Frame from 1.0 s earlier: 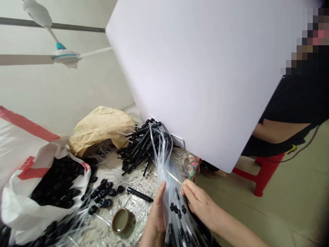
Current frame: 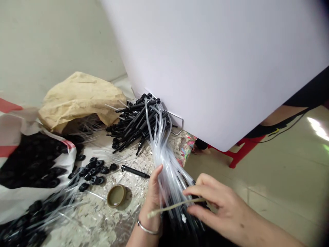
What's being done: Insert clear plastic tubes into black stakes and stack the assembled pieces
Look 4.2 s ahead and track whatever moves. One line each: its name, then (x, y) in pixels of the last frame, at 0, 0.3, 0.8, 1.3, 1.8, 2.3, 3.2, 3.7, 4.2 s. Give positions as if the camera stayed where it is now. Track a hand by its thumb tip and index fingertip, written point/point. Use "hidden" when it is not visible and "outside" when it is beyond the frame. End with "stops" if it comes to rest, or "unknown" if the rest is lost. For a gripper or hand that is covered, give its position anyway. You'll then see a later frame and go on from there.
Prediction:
thin tan tie strip: (172, 207) (179, 174) (170, 166) (175, 161) (167, 161) (174, 175) (176, 193) (171, 179) (173, 200)
right hand: (196, 198)/(188, 192) (197, 173)/(190, 175) (186, 168)/(181, 166) (187, 164)/(190, 169) (184, 166)/(186, 173) (191, 182)/(196, 192) (192, 187)/(191, 191) (188, 186)/(191, 195) (185, 189)/(187, 196)

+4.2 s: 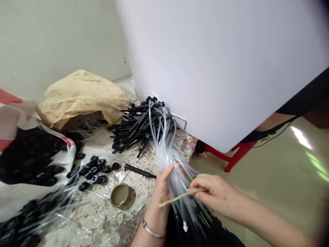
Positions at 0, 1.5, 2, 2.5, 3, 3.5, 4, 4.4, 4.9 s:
bundle of clear tubes with black stakes: (168, 159) (162, 154) (163, 155) (160, 154) (161, 155) (158, 156) (161, 156) (168, 160) (168, 162)
thin tan tie strip: (180, 197) (179, 128) (177, 173) (171, 156) (170, 181) (186, 160) hidden hidden hidden
left hand: (172, 165)/(177, 165) (165, 164)/(170, 163) (162, 162)/(167, 161) (158, 162)/(164, 159) (164, 164)/(173, 161) (160, 165)/(166, 159) (167, 165)/(174, 161) (174, 163)/(177, 162) (177, 165)/(171, 173)
right hand: (192, 186)/(193, 193) (187, 145)/(182, 149) (185, 181)/(187, 187) (180, 172)/(179, 176) (188, 184)/(183, 186) (200, 162)/(196, 166) (176, 159)/(174, 165) (182, 158)/(178, 161) (178, 160)/(174, 163)

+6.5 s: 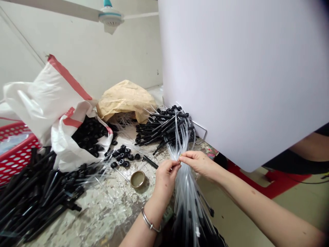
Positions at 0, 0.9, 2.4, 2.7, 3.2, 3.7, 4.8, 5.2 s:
thin tan tie strip: (180, 161) (194, 170) (191, 176) (192, 169) (191, 170) (190, 170) stops
left hand: (180, 166)/(181, 167) (190, 172)/(193, 175) (186, 173)/(194, 174) (188, 171)/(194, 171) (187, 177)/(193, 174) (184, 173)/(186, 173) (186, 171)/(187, 172) (188, 175)/(191, 176)
right hand: (179, 158)/(180, 164) (201, 176)/(202, 182) (192, 169)/(192, 177) (193, 168)/(191, 178) (193, 166)/(193, 170) (192, 162)/(193, 167) (196, 173)/(195, 177) (189, 168)/(188, 172)

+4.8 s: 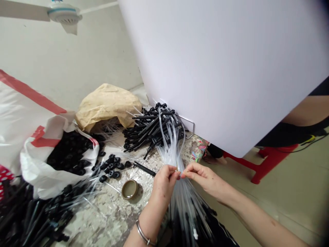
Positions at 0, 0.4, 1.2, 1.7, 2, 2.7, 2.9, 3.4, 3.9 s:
thin tan tie strip: (180, 174) (177, 173) (180, 178) (174, 174) (174, 174) (175, 169) (175, 168) (173, 170) (174, 172)
left hand: (177, 173)/(178, 174) (179, 177)/(183, 177) (178, 177)/(176, 177) (172, 176)/(171, 174) (170, 178)/(169, 172) (171, 172)/(174, 169) (172, 173)/(174, 169) (171, 173)/(172, 173) (171, 173)/(172, 173)
right hand: (186, 174)/(186, 179) (179, 170)/(178, 174) (182, 179)/(182, 185) (176, 174)/(175, 175) (176, 173)/(175, 176) (177, 171)/(177, 176) (177, 170)/(177, 173) (175, 170)/(172, 172) (177, 170)/(176, 175)

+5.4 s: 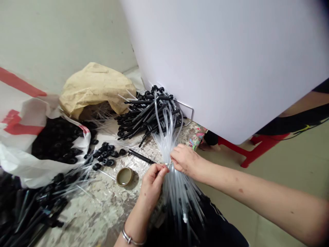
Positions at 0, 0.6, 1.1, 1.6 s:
bundle of clear tubes with black stakes: (168, 151) (170, 154) (174, 152) (172, 143)
thin tan tie strip: (171, 165) (174, 164) (177, 161) (181, 158)
left hand: (167, 170)/(168, 175) (175, 183)/(168, 165) (176, 184)/(177, 167) (157, 135)/(166, 136)
right hand: (175, 159)/(175, 163) (164, 149)/(172, 142) (169, 153)/(172, 145) (167, 147)/(164, 142)

